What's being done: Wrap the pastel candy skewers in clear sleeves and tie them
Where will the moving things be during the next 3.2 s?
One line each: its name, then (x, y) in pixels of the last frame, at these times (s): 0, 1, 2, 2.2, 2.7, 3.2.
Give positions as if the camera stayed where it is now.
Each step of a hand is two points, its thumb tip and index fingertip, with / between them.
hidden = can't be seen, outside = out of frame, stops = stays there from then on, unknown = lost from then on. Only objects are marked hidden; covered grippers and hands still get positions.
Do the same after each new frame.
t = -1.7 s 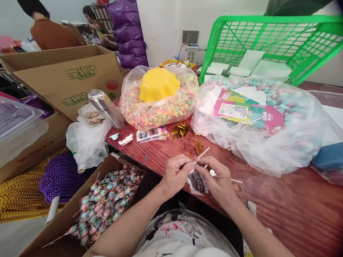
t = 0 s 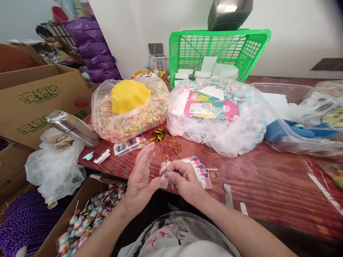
stack of clear printed sleeves: (190, 173) (178, 174) (172, 174) (172, 175) (176, 178) (175, 178)
left hand: (163, 179)/(162, 156) (184, 189)/(180, 164) (176, 182)/(176, 166) (168, 174)/(170, 167) (168, 175)/(174, 176) (169, 178)/(172, 181)
right hand: (163, 173)/(165, 179) (196, 179)/(187, 167) (186, 183)/(178, 173) (185, 183)/(177, 173) (191, 181)/(187, 161) (198, 178)/(193, 168)

